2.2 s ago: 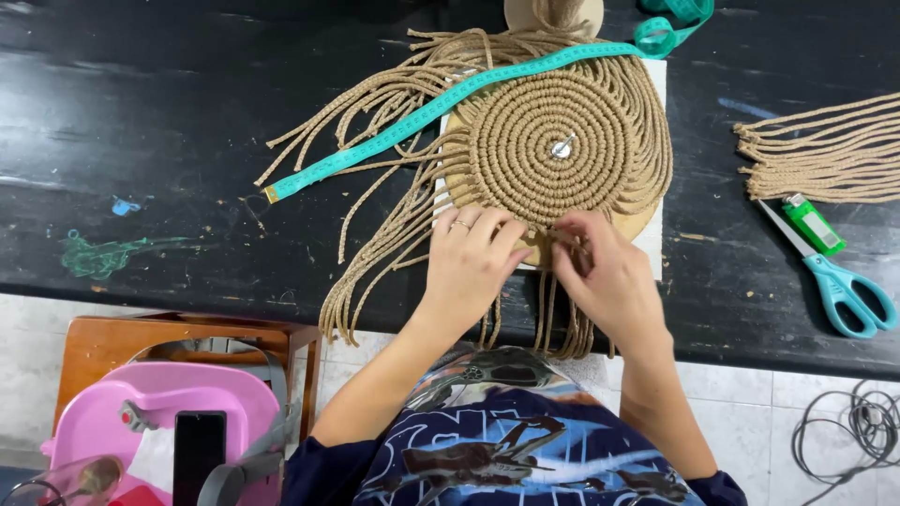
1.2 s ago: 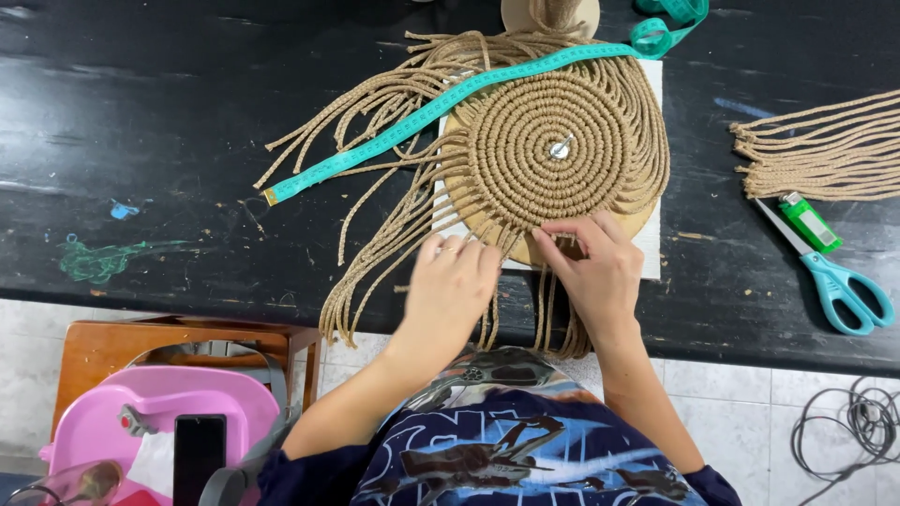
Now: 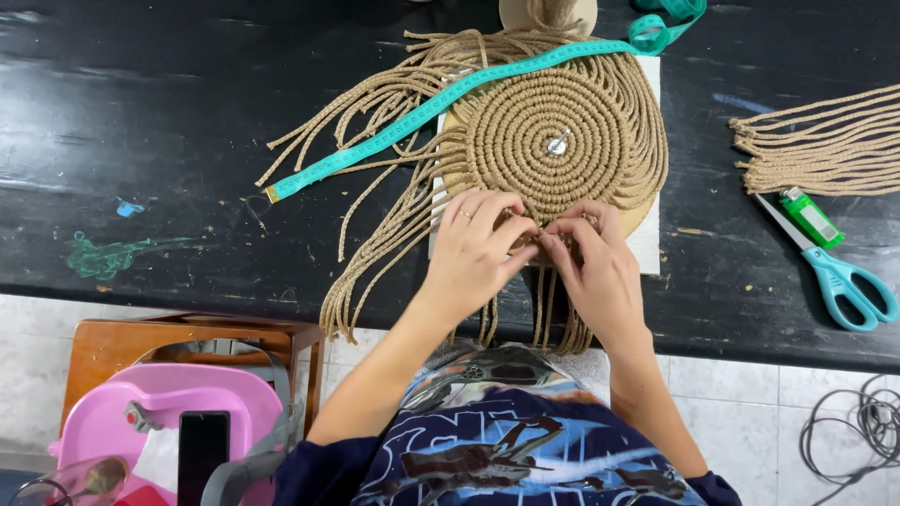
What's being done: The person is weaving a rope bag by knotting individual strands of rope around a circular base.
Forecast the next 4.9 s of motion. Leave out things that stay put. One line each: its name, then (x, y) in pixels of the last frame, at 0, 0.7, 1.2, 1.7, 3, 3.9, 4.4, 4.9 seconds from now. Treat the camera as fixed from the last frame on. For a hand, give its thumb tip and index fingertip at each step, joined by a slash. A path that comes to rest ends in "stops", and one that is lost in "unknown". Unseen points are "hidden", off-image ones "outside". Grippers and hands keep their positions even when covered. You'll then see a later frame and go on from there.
left hand: (540, 242)/(527, 227) (545, 258)/(535, 237) (552, 258)/(539, 233) (506, 234)/(505, 228) (519, 245)/(507, 237) (532, 246)/(512, 216) (504, 254)/(498, 230) outside/(627, 30)
right hand: (546, 236)/(553, 233) (542, 235)/(548, 235) (551, 229)/(550, 232) (548, 237)/(551, 223) (540, 235)/(545, 210) (565, 240)/(577, 214) unknown

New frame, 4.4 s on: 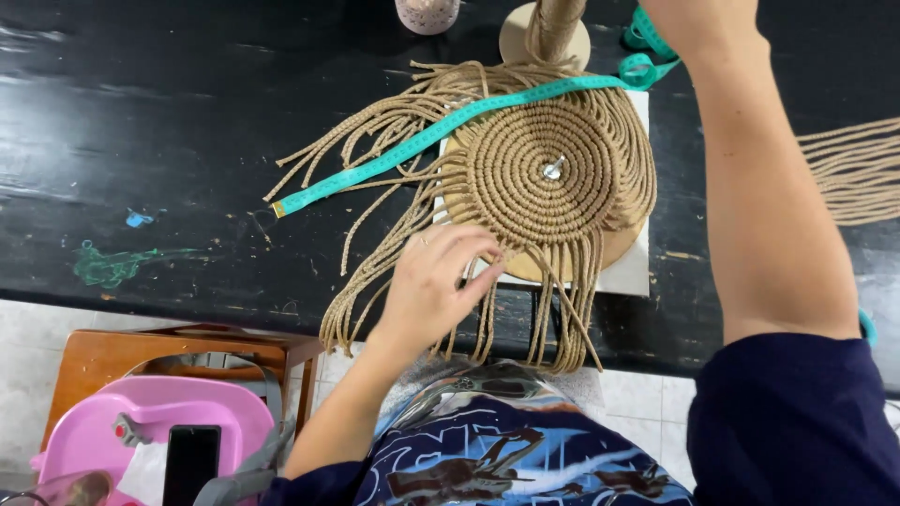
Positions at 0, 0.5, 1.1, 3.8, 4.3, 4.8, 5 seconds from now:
single tan rope strand: hidden (621, 60) (513, 262) hidden hidden (334, 374) (403, 331)
left hand: (507, 271)/(501, 248) (642, 28)/(625, 71) (365, 227)/(359, 272) unknown

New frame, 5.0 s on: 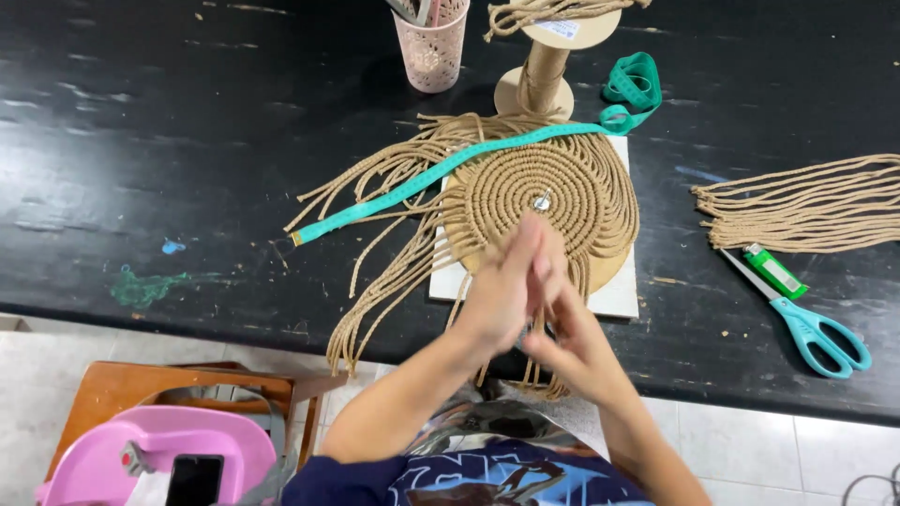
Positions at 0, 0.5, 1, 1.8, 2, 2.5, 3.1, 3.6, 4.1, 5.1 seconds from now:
single tan rope strand: (402, 339) (534, 261) (545, 263) (533, 313) (534, 327) (535, 319) (535, 319) (536, 318) (541, 278) (520, 304)
left hand: (524, 212)/(540, 271) (491, 201)/(528, 227) (477, 279)/(486, 267) (528, 335)/(530, 360) (527, 367)/(529, 392) (534, 291)/(530, 313) (531, 275)/(536, 286) (537, 290)/(542, 285) (524, 288)/(536, 299) (526, 283)/(533, 295)
right hand: (510, 340)/(521, 306) (611, 287)/(615, 274) (612, 248)/(622, 239) (542, 290)/(547, 268) (535, 311)/(553, 299) (542, 274)/(547, 271) (546, 265)/(554, 264) (544, 282)/(538, 276) (554, 268)/(556, 260) (530, 321)/(503, 315)

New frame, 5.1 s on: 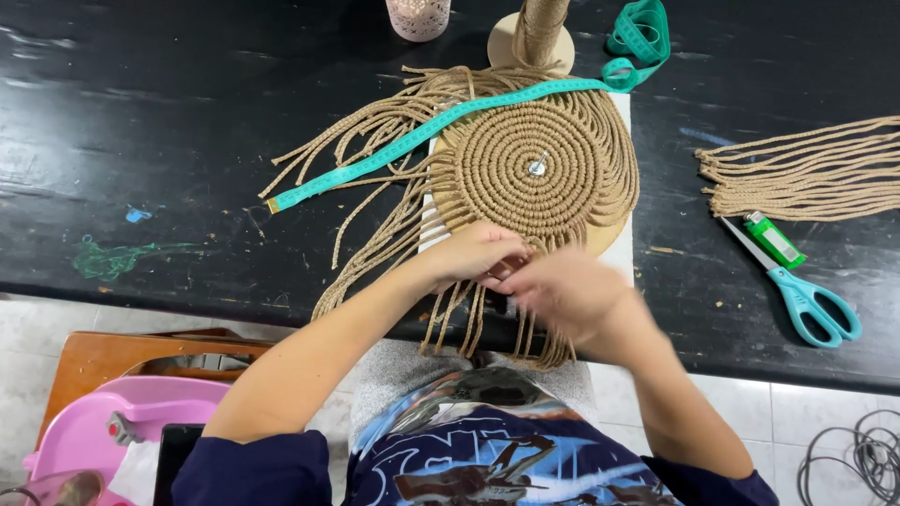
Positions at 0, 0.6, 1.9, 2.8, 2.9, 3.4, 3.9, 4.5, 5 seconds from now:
single tan rope strand: (516, 274) (501, 291) (517, 291) (514, 298) (514, 297) (516, 293) (518, 288) hidden hidden
left hand: (523, 253)/(530, 265) (541, 262)/(553, 252) (539, 250)/(544, 250) (543, 238)/(552, 244) (545, 244)/(555, 248) (544, 239)/(557, 242) (529, 281)/(533, 248) (552, 272)/(557, 233) (549, 249)/(547, 236)
right hand: (526, 292)/(499, 285) (513, 291)/(507, 283) (547, 267)/(561, 241) (520, 287)/(526, 275) (520, 284)/(525, 280) (506, 288)/(504, 313) (551, 274)/(556, 253) (562, 256)/(562, 251) (563, 244)/(565, 243)

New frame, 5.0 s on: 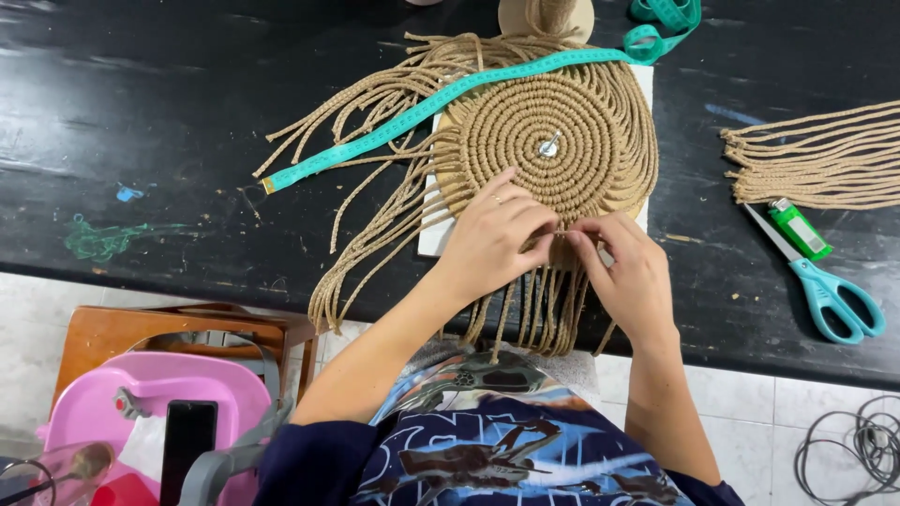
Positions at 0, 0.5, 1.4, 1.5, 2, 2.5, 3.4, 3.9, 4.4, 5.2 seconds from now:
left hand: (557, 237)/(555, 224) (538, 230)/(525, 205) (525, 226)/(526, 218) (525, 226)/(527, 219) (554, 297)/(529, 279) (552, 291)/(550, 289) (548, 222)/(543, 208) (547, 280)/(534, 276) (555, 264)/(549, 222) (523, 232)/(532, 231)
right hand: (572, 233)/(574, 231) (577, 223)/(583, 222) (562, 227)/(571, 223) (564, 229)/(572, 225) (566, 230)/(576, 223) (572, 231)/(560, 221) (554, 244)/(559, 228) (561, 239)/(565, 234) (557, 240)/(564, 236) (549, 231)/(551, 221)

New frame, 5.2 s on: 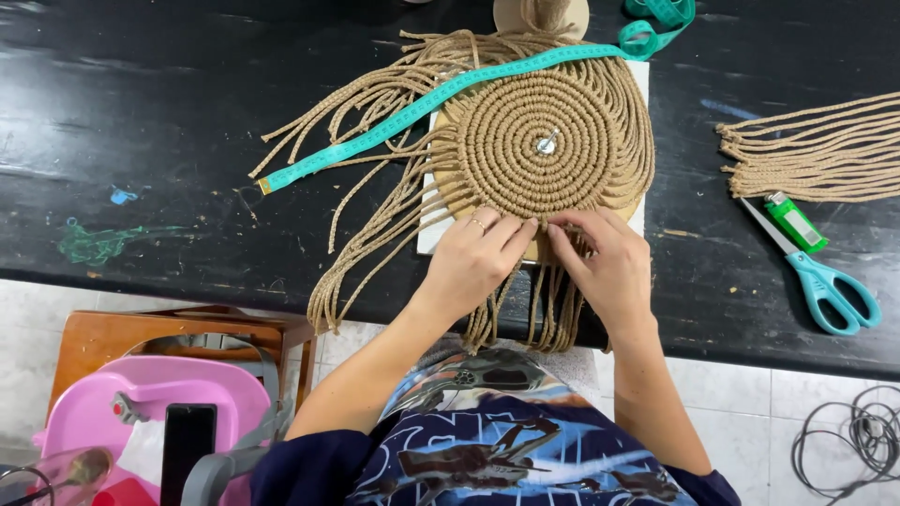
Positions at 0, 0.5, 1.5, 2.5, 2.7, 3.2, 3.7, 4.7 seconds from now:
left hand: (520, 228)/(528, 227) (500, 298)/(491, 294) (544, 228)/(539, 213) (548, 241)/(548, 225) (515, 235)/(507, 232) (521, 263)/(518, 267) (529, 285)/(522, 284) (547, 301)/(557, 272)
right hand: (546, 226)/(547, 217) (546, 222)/(555, 225) (562, 226)/(566, 227) (556, 229)/(560, 229) (561, 235)/(566, 219) (550, 220)/(559, 224) (544, 226)/(545, 225) (561, 266)/(573, 258)

